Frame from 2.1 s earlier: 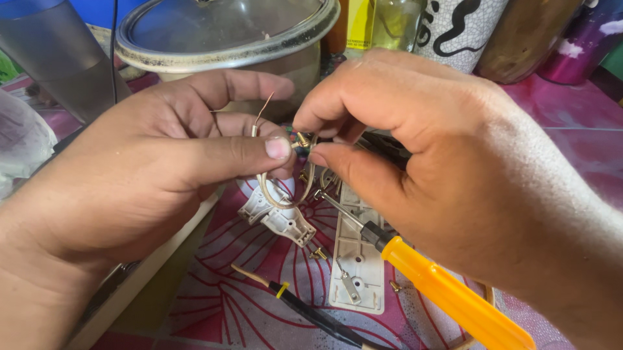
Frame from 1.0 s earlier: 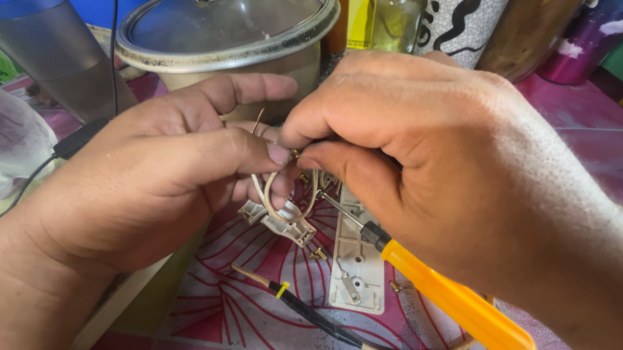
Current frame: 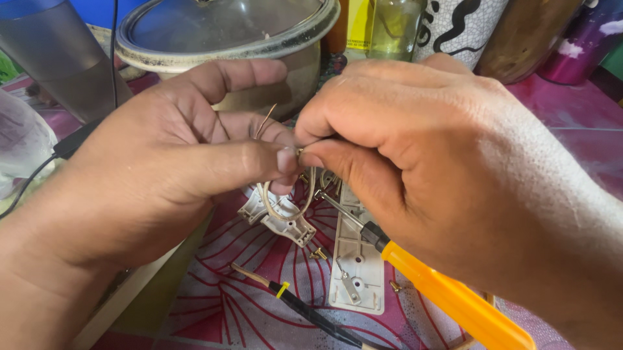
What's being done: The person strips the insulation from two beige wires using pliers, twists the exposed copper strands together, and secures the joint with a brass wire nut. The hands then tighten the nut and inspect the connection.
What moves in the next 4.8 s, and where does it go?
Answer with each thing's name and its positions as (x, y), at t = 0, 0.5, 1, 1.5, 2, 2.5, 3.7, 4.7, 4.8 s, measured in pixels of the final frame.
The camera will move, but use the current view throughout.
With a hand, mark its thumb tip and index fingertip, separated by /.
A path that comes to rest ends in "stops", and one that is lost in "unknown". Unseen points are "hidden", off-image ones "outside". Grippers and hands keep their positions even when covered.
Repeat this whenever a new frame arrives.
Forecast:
beige two-core wire: (288, 218) (289, 211) (294, 211) (296, 206) (291, 205) (285, 207) (278, 205) (293, 199) (295, 198)
brass terminal screw: (299, 152) (303, 150) (307, 148) (310, 147) (305, 148) (297, 146) (291, 139) (307, 127) (312, 126)
left hand: (271, 156)/(275, 71) (273, 157)/(265, 48) (285, 162)/(270, 45) (281, 155)/(270, 44) (279, 154)/(276, 60) (270, 142)/(268, 67) (266, 136)/(266, 78) (269, 132)/(266, 64) (266, 131)/(269, 70)
right hand: (323, 154)/(320, 143) (330, 156)/(346, 173) (337, 149)/(343, 184) (332, 143)/(347, 186) (326, 145)/(331, 186) (325, 148)/(326, 174) (302, 157)/(313, 141) (317, 139)/(325, 130) (322, 136)/(327, 125)

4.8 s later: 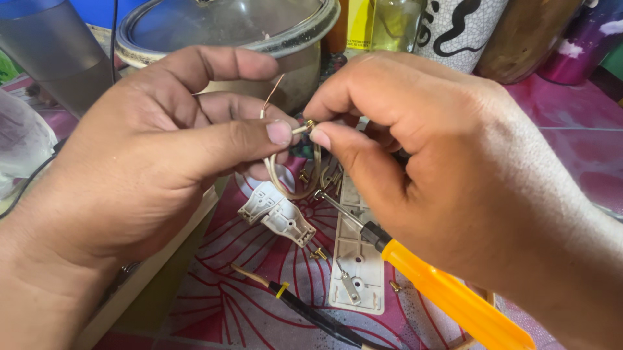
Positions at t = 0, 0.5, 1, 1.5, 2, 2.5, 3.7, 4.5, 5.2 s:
beige two-core wire: (294, 197) (297, 195) (297, 199) (296, 195) (283, 176) (290, 175) (296, 183) (299, 178) (291, 183)
brass terminal screw: (311, 124) (319, 127) (323, 140) hidden hidden hidden (381, 186) (360, 155) (338, 148)
left hand: (264, 130)/(268, 69) (269, 136)/(269, 73) (278, 148)/(278, 81) (280, 141)/(272, 75) (264, 110)/(241, 48) (269, 124)/(252, 64) (283, 166)/(277, 151) (285, 153)/(291, 135) (275, 146)/(281, 136)
right hand: (321, 135)/(325, 124) (347, 130)/(333, 114) (317, 177)/(311, 123) (321, 163)/(322, 166) (326, 188)/(330, 184) (338, 194)/(344, 186) (323, 208)/(332, 216) (327, 194)/(324, 184) (338, 176)/(326, 153)

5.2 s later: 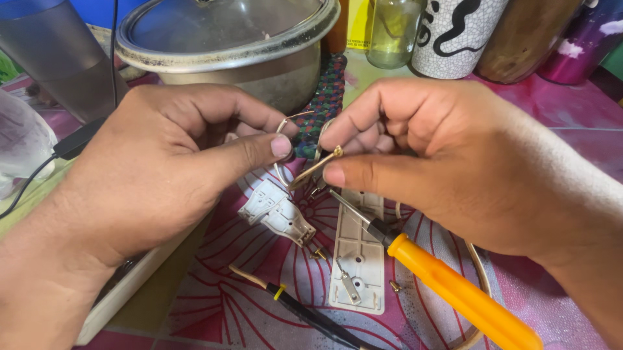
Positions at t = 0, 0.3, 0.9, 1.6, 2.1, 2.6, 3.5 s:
beige two-core wire: (291, 186) (287, 187) (267, 148) (285, 158) (278, 151) stops
brass terminal screw: (338, 151) (315, 157) (326, 134) (329, 103) (317, 94) (315, 92) (319, 99)
left hand: (275, 148)/(280, 138) (277, 150)/(286, 140) (291, 170)/(305, 133) (260, 124)/(273, 112) (256, 109)/(268, 102) (256, 107)/(268, 100) (262, 112)/(274, 102)
right hand: (338, 178)/(326, 155) (319, 181)/(306, 167) (324, 156)/(328, 156) (344, 178)/(348, 171) (331, 174)/(329, 161) (331, 177)/(305, 159) (316, 190)/(309, 176)

